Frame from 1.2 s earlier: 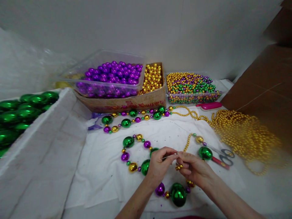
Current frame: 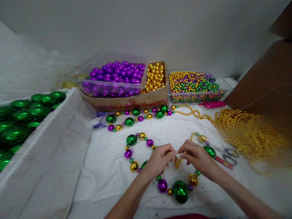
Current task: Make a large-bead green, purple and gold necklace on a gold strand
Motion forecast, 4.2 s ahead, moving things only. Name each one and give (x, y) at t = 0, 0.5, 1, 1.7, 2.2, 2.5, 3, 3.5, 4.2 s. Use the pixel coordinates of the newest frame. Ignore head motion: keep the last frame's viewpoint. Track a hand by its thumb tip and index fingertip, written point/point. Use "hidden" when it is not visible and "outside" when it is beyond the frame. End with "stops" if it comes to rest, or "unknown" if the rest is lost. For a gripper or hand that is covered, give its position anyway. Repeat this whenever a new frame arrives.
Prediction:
large-bead green, purple and gold necklace: (177, 163) (162, 170) (167, 166) (166, 164) (170, 166) (167, 170) (168, 157) (173, 160) (178, 161)
left hand: (178, 153)/(175, 159) (176, 151)/(172, 154) (173, 153)/(173, 161) (162, 156)/(164, 159) (159, 171)/(158, 182) (172, 185)/(173, 197) (165, 127)/(164, 134) (169, 145)/(173, 147) (187, 176)/(187, 183)
right hand: (181, 154)/(180, 156) (180, 154)/(178, 158) (175, 152)/(173, 159) (194, 149)/(196, 151) (188, 159)/(193, 167) (176, 171)/(182, 181) (187, 94)/(190, 102) (174, 132)/(177, 136) (193, 178)/(199, 186)

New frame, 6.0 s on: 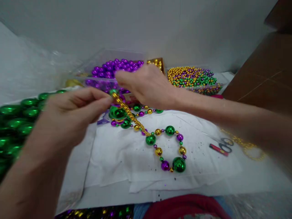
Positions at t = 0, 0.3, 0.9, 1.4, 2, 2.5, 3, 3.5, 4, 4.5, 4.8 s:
large-bead green, purple and gold necklace: (147, 134) (158, 143) (165, 142) (165, 130) (168, 129) (166, 140) (169, 148) (177, 160) (171, 152) (171, 150) (179, 150)
right hand: (142, 95)/(143, 104) (165, 133)/(165, 137) (173, 131)/(173, 135) (174, 112)/(173, 115) (181, 136)/(178, 139) (176, 151)/(172, 150) (182, 155)/(183, 159) (195, 175)/(193, 179) (183, 156)/(179, 156) (182, 155)/(179, 156) (191, 147)/(190, 151)

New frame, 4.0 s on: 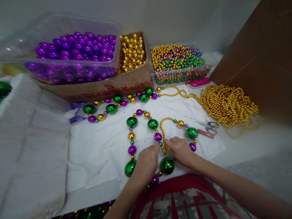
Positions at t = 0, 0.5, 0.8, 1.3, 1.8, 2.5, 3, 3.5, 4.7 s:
large-bead green, purple and gold necklace: (160, 144) (159, 142) (167, 141) (169, 138) (162, 141) (163, 141) (164, 145) (162, 145) (162, 143)
left hand: (157, 151)/(160, 153) (155, 149)/(156, 154) (167, 141)/(167, 147) (176, 147)/(177, 152) (163, 142)/(164, 147) (158, 141)/(159, 145) (165, 156)/(165, 164) (162, 154)/(160, 160) (160, 146)/(161, 151)
right hand: (172, 146)/(167, 146) (171, 145)/(168, 146) (179, 137)/(178, 141) (184, 143)/(188, 149) (169, 137)/(171, 141) (174, 135)/(171, 136) (177, 156)/(169, 150) (173, 152)/(166, 148) (170, 139)/(172, 143)

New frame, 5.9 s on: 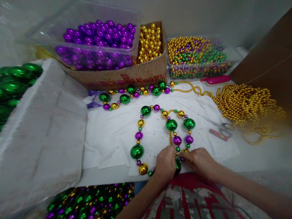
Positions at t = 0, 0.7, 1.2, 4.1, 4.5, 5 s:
large-bead green, purple and gold necklace: (171, 141) (175, 142) (168, 139) (159, 170) (170, 138) (178, 142)
left hand: (173, 152)/(175, 157) (172, 150)/(171, 157) (163, 144)/(161, 153) unknown
right hand: (185, 159)/(185, 160) (187, 146)/(187, 151) (188, 138)/(189, 144) unknown

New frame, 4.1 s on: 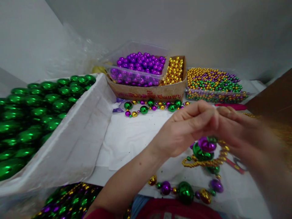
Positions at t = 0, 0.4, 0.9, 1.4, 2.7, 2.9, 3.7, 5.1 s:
large-bead green, purple and gold necklace: (194, 162) (191, 149) (195, 156) (196, 159) (191, 158) (194, 160) (207, 160) (201, 158)
left hand: (226, 112)/(217, 129) (191, 112)/(187, 119) (189, 130)/(188, 138) (196, 141)/(195, 150) (192, 140)/(188, 152) (200, 148)/(194, 160) (204, 144)/(201, 157) (190, 140)/(189, 152)

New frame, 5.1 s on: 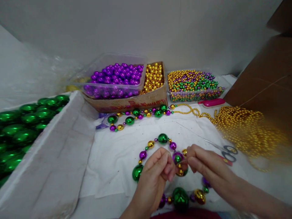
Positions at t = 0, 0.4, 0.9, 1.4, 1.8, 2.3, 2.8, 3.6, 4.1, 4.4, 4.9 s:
large-bead green, purple and gold necklace: (179, 170) (171, 154) (181, 162) (176, 173) (178, 172) (178, 165) (185, 173) (180, 168) (180, 168) (179, 171) (182, 173)
left hand: (168, 152)/(169, 166) (161, 153)/(165, 165) (172, 174)/(175, 182) (177, 156)/(175, 172) (167, 152)/(168, 163) (178, 176)/(182, 190) (185, 180)/(185, 189) (179, 142)/(176, 149) (175, 149)/(173, 156) (177, 162)/(173, 169) (179, 167)/(180, 176)
right hand: (189, 159)/(193, 172) (179, 130)/(185, 141) (172, 141)/(178, 150) (178, 157)/(182, 168) (185, 151)/(190, 162) (185, 143)/(190, 151) (177, 148)/(182, 158) (194, 155)/(193, 164) (185, 168)/(183, 172) (178, 164)/(179, 168) (186, 163)/(184, 162)

